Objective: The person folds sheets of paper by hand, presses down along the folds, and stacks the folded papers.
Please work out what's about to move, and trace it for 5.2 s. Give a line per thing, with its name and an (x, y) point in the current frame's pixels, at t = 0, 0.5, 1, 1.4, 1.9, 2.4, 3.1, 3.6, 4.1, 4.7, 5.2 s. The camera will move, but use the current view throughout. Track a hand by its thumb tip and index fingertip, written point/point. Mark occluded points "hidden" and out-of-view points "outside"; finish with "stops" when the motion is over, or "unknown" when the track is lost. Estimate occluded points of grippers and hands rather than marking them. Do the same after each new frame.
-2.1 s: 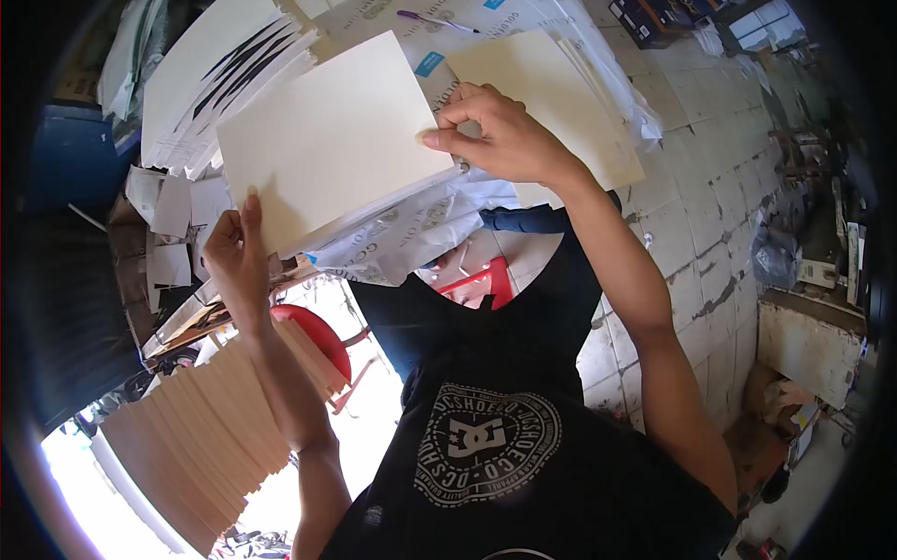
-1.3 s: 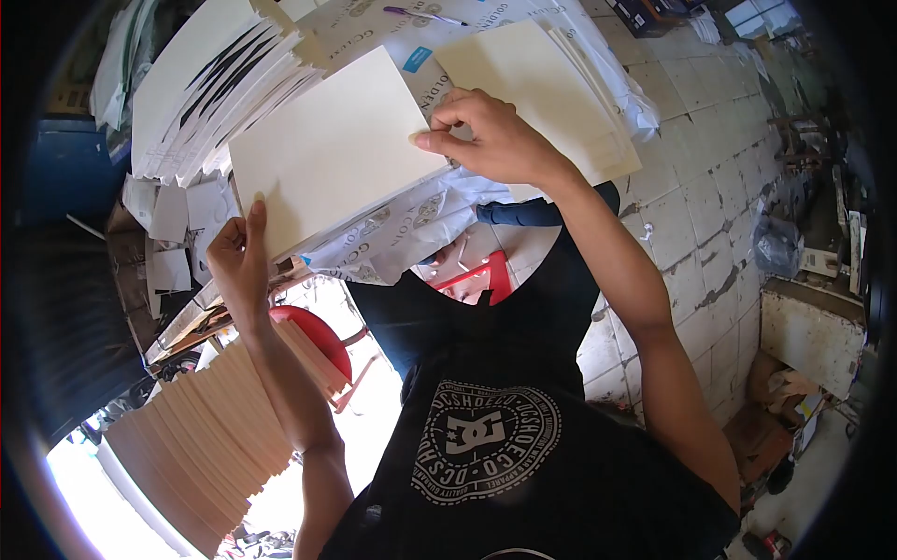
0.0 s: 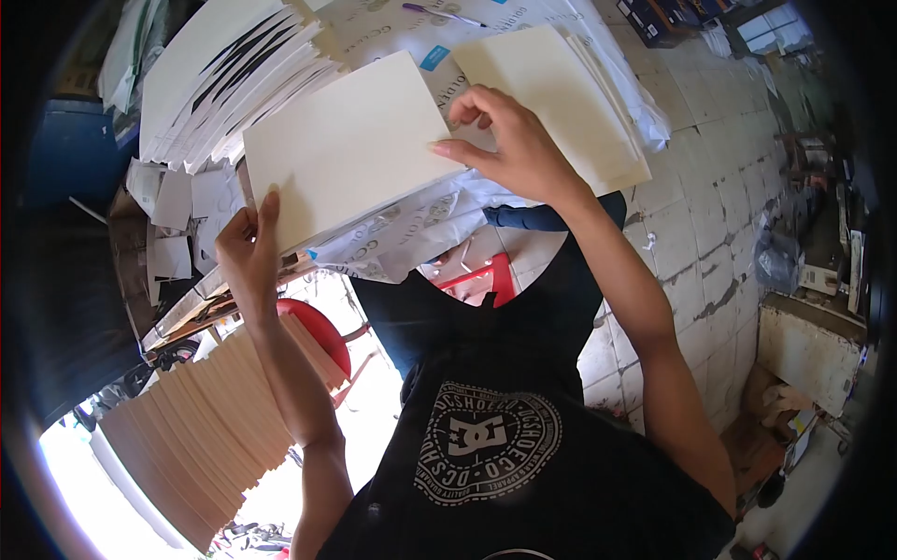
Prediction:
cream paper sheet: (353, 150) (367, 147) (389, 144) (388, 142) (387, 140) (383, 145) (254, 111) (201, 52) stops
cream paper sheet: (554, 98) (554, 98) (554, 98) (554, 98) (554, 98) (554, 98) (547, 107) (543, 114) (607, 153) (468, 302) (456, 344)
left hand: (273, 192)/(270, 234) (268, 196)/(272, 226) (287, 253)/(267, 240) (292, 251)/(277, 246) (294, 254)/(277, 247) (297, 244)/(283, 241) (255, 321)/(231, 277) (285, 235)/(281, 223) (529, 449)/(506, 391) (514, 300)/(511, 275) (500, 326)/(494, 305)
right hand: (443, 143)/(461, 139) (437, 181)/(430, 145) (440, 180)/(427, 143) (440, 180)/(428, 143) (436, 184)/(426, 143) (351, 284)/(321, 215) (171, 132)/(203, 16) (617, 131)/(635, 128) (725, 243)/(726, 242) (528, 295)/(521, 281) (514, 301)/(512, 309)

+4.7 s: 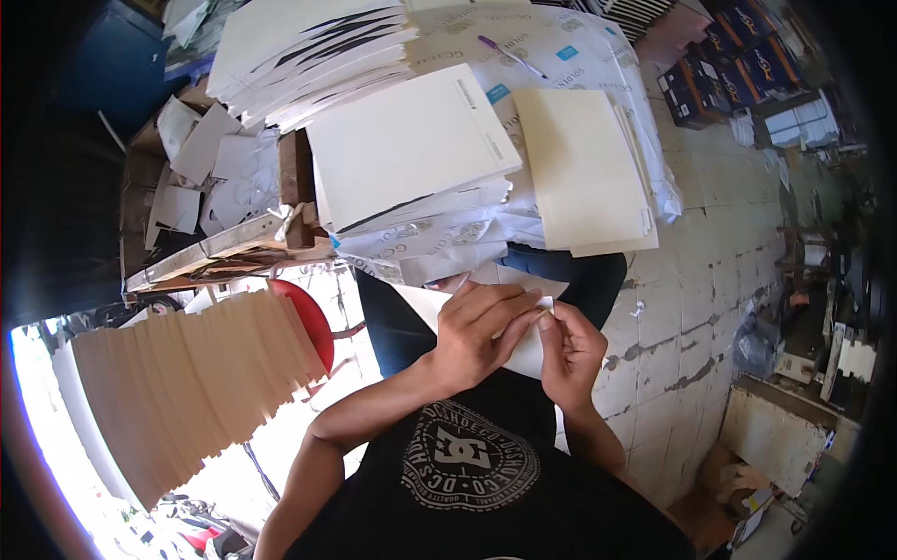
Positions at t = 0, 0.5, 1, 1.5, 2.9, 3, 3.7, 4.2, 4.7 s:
cream paper sheet: (484, 319) (478, 353) (682, 259) (690, 80) (387, 149) (388, 148) (391, 151) stops
left hand: (531, 323)/(537, 299) (520, 341)/(523, 319) (229, 211)/(219, 211) (330, 221)/(362, 248) (318, 247)/(310, 240) (315, 245)/(310, 239) (316, 231)/(337, 252) unknown
right hand: (543, 321)/(539, 308) (534, 322)/(530, 329) (784, 348)/(785, 323) (778, 200)/(780, 178) (467, 138)/(471, 132) (468, 139)/(471, 132) (471, 147)/(491, 156) (468, 150)/(489, 161) (345, 279)/(338, 215)

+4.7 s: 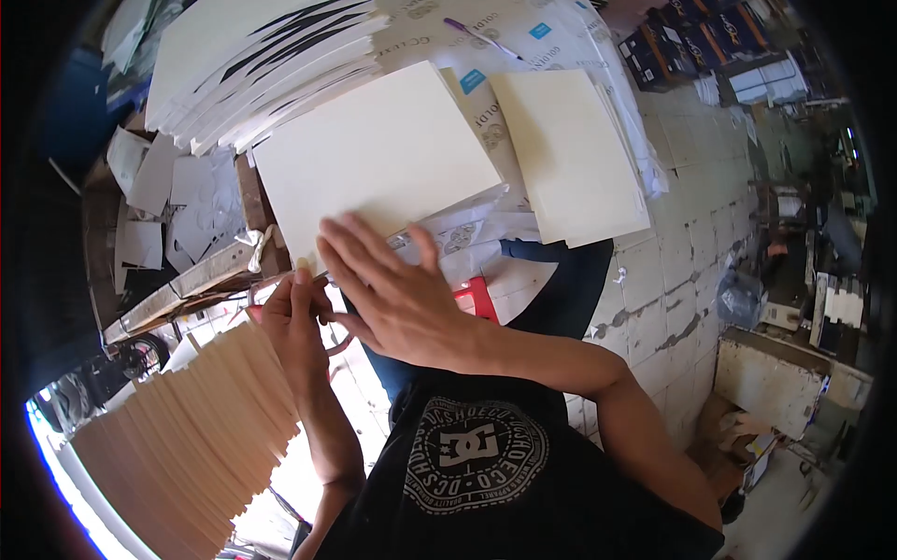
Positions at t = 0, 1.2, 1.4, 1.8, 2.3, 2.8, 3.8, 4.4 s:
cream paper sheet: (376, 161) (216, 26) outside stops
cream paper sheet: (569, 154) (569, 154) (569, 154) (570, 156) (565, 367) (497, 340) (655, 172) (389, 136)
left hand: (299, 268)/(324, 281) (266, 347)/(269, 336) (254, 334)/(270, 338) (344, 300)/(345, 293) (651, 377)/(680, 356) (575, 353)/(576, 324) (229, 252)/(266, 190) (288, 237)/(293, 249)
right hand: (341, 316)/(322, 250) (183, 82)/(218, 26) outside (650, 176)/(649, 180) (689, 353)/(683, 339) (576, 330)/(577, 326) (756, 275)/(790, 244) (491, 150)/(517, 156)

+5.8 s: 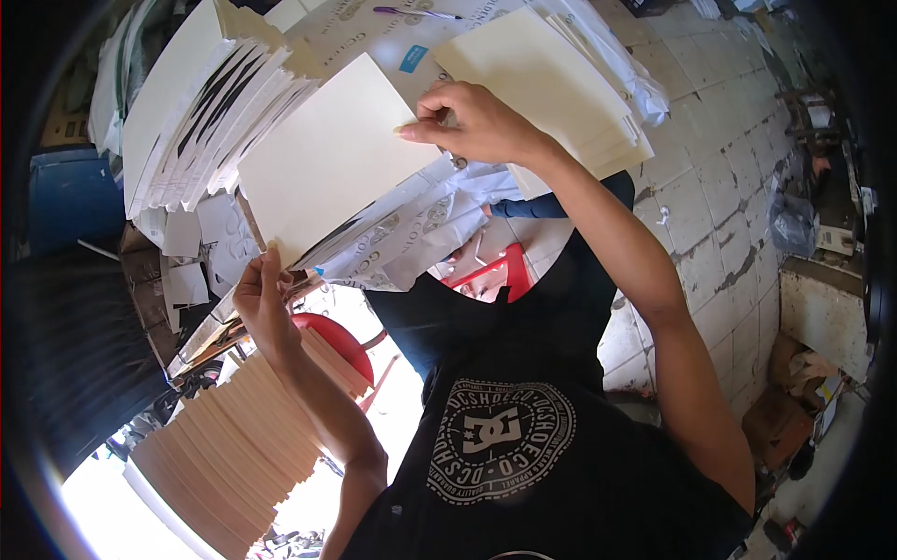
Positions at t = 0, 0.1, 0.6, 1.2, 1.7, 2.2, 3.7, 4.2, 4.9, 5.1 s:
cream paper sheet: (336, 157) (337, 156) (335, 158) (339, 158) (341, 157) (329, 162) (317, 170) (333, 155) (333, 152) (324, 156)
left hand: (271, 252)/(279, 255) (271, 252)/(279, 255) (268, 250)/(275, 252) (271, 250)/(277, 253) (270, 249)/(281, 256) (272, 252)/(279, 255) (306, 269)/(286, 262) (305, 262)/(293, 256) (281, 349)/(271, 326) (294, 351)/(300, 318)
right hand: (404, 138)/(443, 134) (403, 139)/(441, 134) (402, 137)/(444, 138) (407, 137)/(447, 137) (418, 139)/(421, 122) (424, 171)/(409, 137) (356, 250)/(308, 199) (339, 287)/(300, 254) (299, 264)/(275, 235) (266, 269)/(259, 244)

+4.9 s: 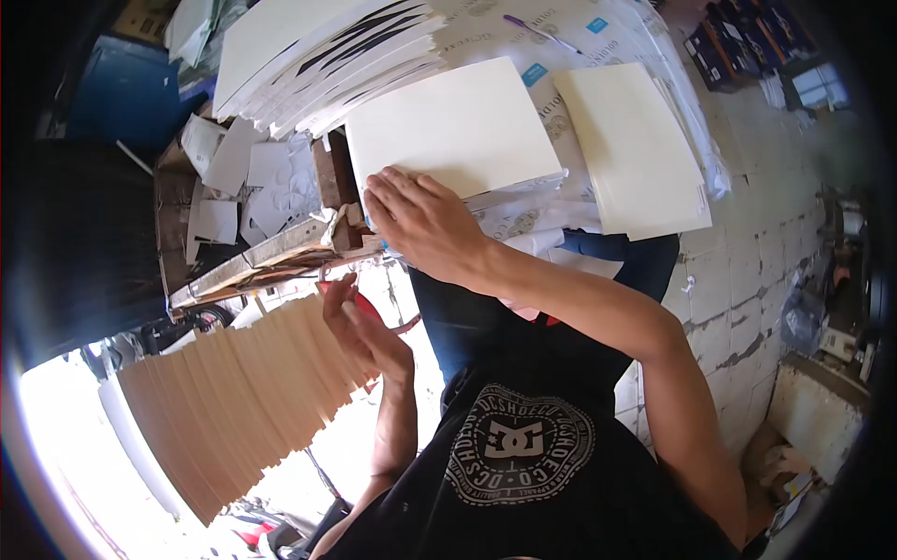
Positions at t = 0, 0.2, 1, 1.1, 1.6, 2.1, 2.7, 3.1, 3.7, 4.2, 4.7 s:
cream paper sheet: (451, 133) (450, 133) (321, 0) stops
cream paper sheet: (631, 148) (631, 148) (621, 146) (628, 147) (577, 321) (523, 333) (783, 193) (745, 98) (450, 135) (442, 142) (438, 145)
left hand: (343, 307)/(335, 281) (363, 312)/(376, 280) (364, 235)/(384, 238) (371, 248)/(385, 250) (645, 351)/(645, 309) (601, 346)/(597, 316) (274, 209)/(250, 208) (366, 234)/(344, 206) (371, 264)/(351, 251) (365, 254)/(354, 246) (343, 240)/(354, 248)
right hand: (386, 228)/(373, 190) (370, 219)/(370, 191) (692, 172)/(703, 172) (707, 171)/(711, 170) (690, 343)/(688, 328) (602, 325)/(598, 314) (857, 312)/(861, 297) (832, 227)/(833, 196) (508, 139)/(516, 123) (496, 141)/(505, 125) (493, 143)/(503, 126)

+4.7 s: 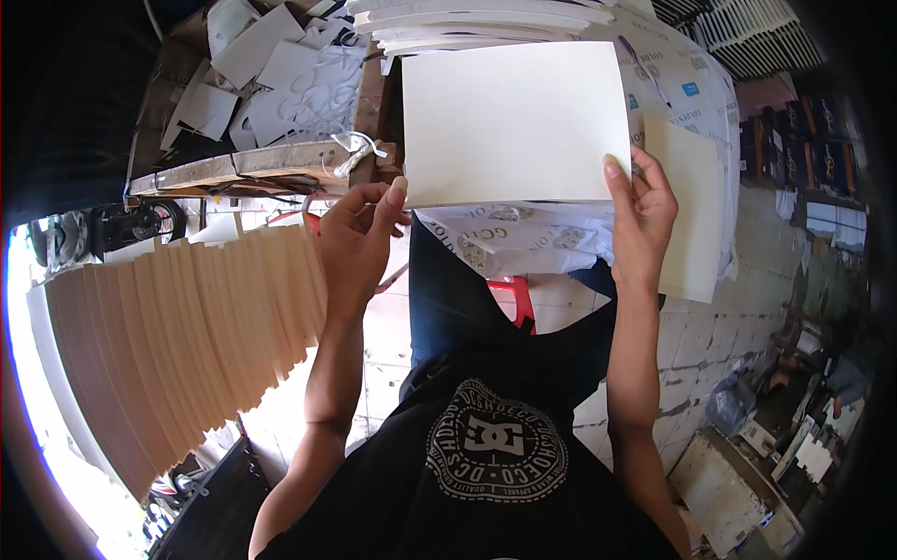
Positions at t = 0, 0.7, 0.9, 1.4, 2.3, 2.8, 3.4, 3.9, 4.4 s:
cream paper sheet: (514, 123) (499, 125) (498, 125) (493, 123) outside outside outside outside hidden
cream paper sheet: (684, 203) (684, 203) (684, 203) (684, 203) (684, 203) (684, 203) (681, 312) (571, 349) (567, 351)
left hand: (401, 186)/(405, 199) (410, 188)/(422, 214) (411, 188)/(423, 213) (409, 192)/(420, 210) (321, 244)/(352, 254) (374, 244)/(386, 254) (723, 442)/(749, 425) (644, 382)/(665, 357) (622, 362)/(633, 330)
right hand: (610, 161)/(616, 148) (610, 165)/(620, 176) (611, 166)/(622, 179) (453, 254)/(478, 179) unknown

